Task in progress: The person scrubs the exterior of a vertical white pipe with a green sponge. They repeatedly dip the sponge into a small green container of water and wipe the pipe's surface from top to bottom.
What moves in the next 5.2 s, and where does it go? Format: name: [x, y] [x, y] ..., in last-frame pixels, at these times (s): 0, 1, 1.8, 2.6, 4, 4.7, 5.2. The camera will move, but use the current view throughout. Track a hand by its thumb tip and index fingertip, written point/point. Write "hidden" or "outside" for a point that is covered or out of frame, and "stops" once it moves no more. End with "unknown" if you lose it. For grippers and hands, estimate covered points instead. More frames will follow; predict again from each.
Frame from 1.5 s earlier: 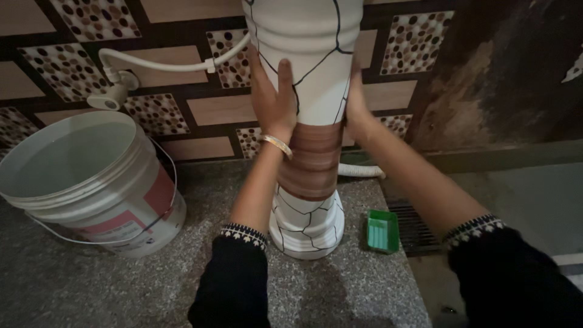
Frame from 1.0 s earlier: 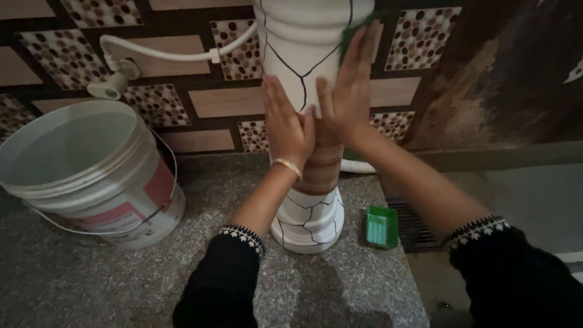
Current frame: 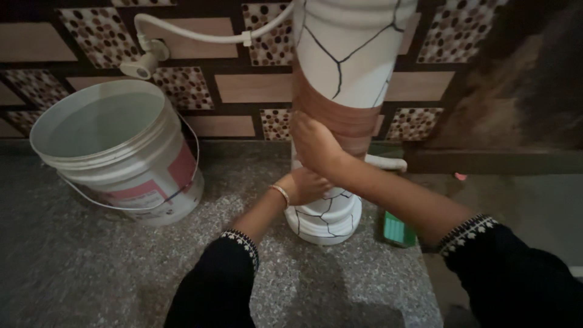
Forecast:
green scouring sponge: [328, 90] [306, 162] [374, 128] [350, 30] hidden [411, 41] [313, 160]
left hand: [322, 195]/[330, 184] [317, 178]/[308, 133] [364, 86]/[317, 53] [362, 159]/[366, 141] [340, 29]/[321, 32] [309, 88]/[294, 73] [315, 166]/[294, 137]
right hand: [297, 153]/[292, 121] [322, 197]/[304, 174] [360, 141]/[382, 119] [320, 78]/[359, 20] [404, 55]/[373, 60] [400, 50]/[404, 29] [322, 163]/[307, 144]

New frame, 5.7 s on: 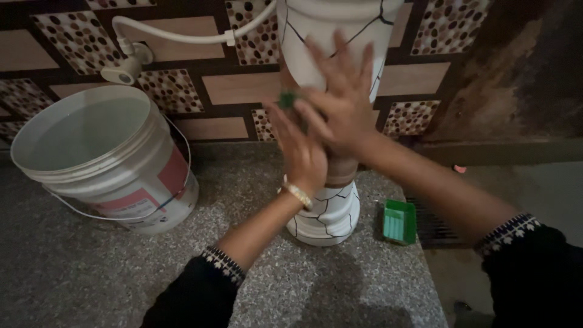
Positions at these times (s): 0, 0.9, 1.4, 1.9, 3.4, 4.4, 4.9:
green scouring sponge: [288, 100] [294, 7] [281, 44] [271, 71] [273, 52] [310, 31] [326, 109]
left hand: [317, 123]/[283, 97] [310, 33]/outside outside [281, 56]/[285, 58] [285, 60]/[279, 48] [370, 97]/[299, 30] [351, 169]/[318, 102]
right hand: [298, 104]/[297, 99] [346, 49]/[385, 1] [346, 51]/[384, 7] [347, 52]/[387, 7] [353, 56]/[383, 9] [372, 58]/outside [368, 59]/[385, 3]

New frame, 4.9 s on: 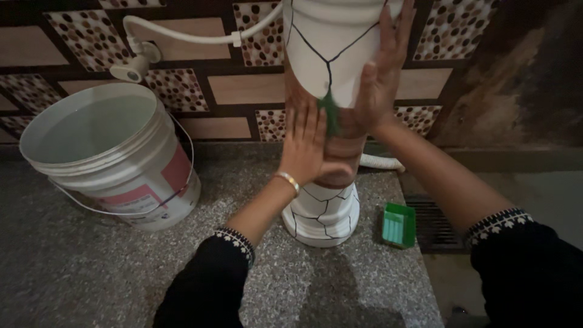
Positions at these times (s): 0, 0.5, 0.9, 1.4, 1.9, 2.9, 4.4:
green scouring sponge: [328, 113] [382, 38] [377, 20] [368, 129] [401, 20] [387, 26] [279, 20]
left hand: [352, 173]/[321, 106] [425, 124]/[406, 18] [369, 113]/[325, 33] [379, 86]/[337, 34] [373, 75]/[342, 32] [340, 70]/[305, 28] [285, 39]/[277, 19]
right hand: [370, 66]/[386, 13] [415, 46]/[436, 4] [355, 33]/outside [357, 124]/[378, 105] [429, 2]/outside [374, 24]/[400, 6] [348, 77]/[350, 37]

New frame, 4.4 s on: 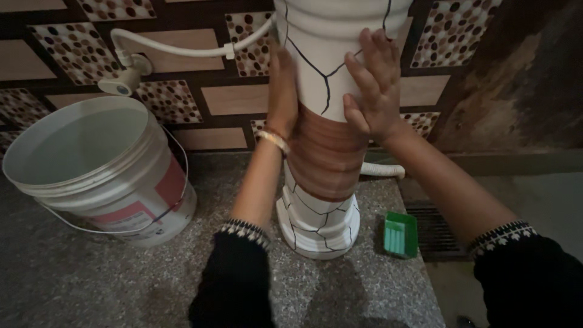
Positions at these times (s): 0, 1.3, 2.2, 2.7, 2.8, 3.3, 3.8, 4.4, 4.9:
green scouring sponge: [274, 35] [312, 73] [295, 73] [281, 68] [283, 68] [294, 68] [323, 128] [360, 58] [362, 65]
left hand: [281, 55]/[272, 33] [364, 147]/[336, 84] [331, 92]/[280, 53] [295, 79]/[274, 60] [295, 98]/[276, 82] [330, 88]/[280, 45] [346, 200]/[351, 139] [368, 114]/[373, 91] [356, 119]/[356, 114]
right hand: [347, 93]/[349, 54] [371, 72]/[405, 26] [371, 73]/[408, 26] [371, 72]/[406, 32] [371, 74]/[404, 32] [368, 73]/[403, 26] [370, 69]/[402, 31] [365, 103]/[353, 58] [365, 92]/[363, 43]

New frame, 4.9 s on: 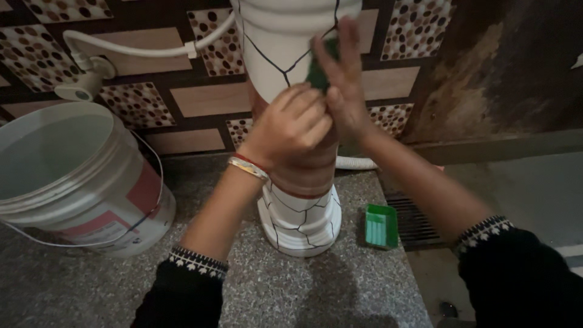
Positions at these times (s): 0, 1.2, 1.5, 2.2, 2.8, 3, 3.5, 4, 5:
green scouring sponge: [322, 64] [363, 24] hidden hidden hidden hidden [309, 176] hidden hidden
left hand: [323, 117]/[322, 112] [286, 86]/[240, 53] [254, 65]/[244, 52] [267, 133]/[265, 121] [218, 122]/[230, 120] [243, 100]/[249, 93] [295, 106]/[258, 73] [321, 132]/[308, 101] [337, 157]/[336, 129]
right hand: [327, 91]/[321, 41] [378, 9]/[360, 7] [347, 20]/outside [249, 72]/[236, 26] [284, 198]/[268, 181] [292, 138]/[274, 129] [304, 180]/[320, 149] [343, 82]/[352, 55] [345, 86]/[319, 92]

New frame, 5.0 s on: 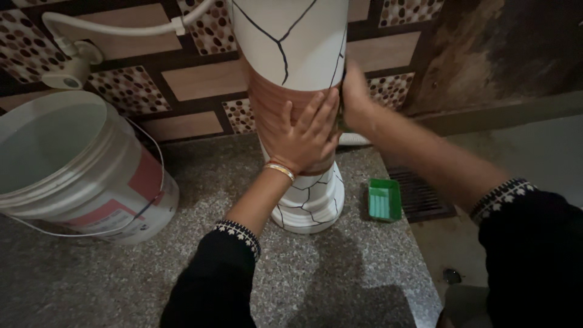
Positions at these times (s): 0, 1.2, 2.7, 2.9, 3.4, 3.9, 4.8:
green scouring sponge: hidden [325, 149] hidden hidden hidden hidden [335, 112]
left hand: [338, 130]/[336, 99] [303, 67]/[242, 34] [230, 114]/[235, 122] [234, 124]/[243, 131] [236, 128]/[249, 130] [248, 133]/[260, 140] [318, 107]/[296, 84]
right hand: [344, 54]/[317, 62] [343, 121]/[348, 112] [269, 169]/[263, 148] [266, 173]/[259, 155] [257, 154]/[248, 129] [291, 212]/[271, 196] [333, 119]/[346, 91]

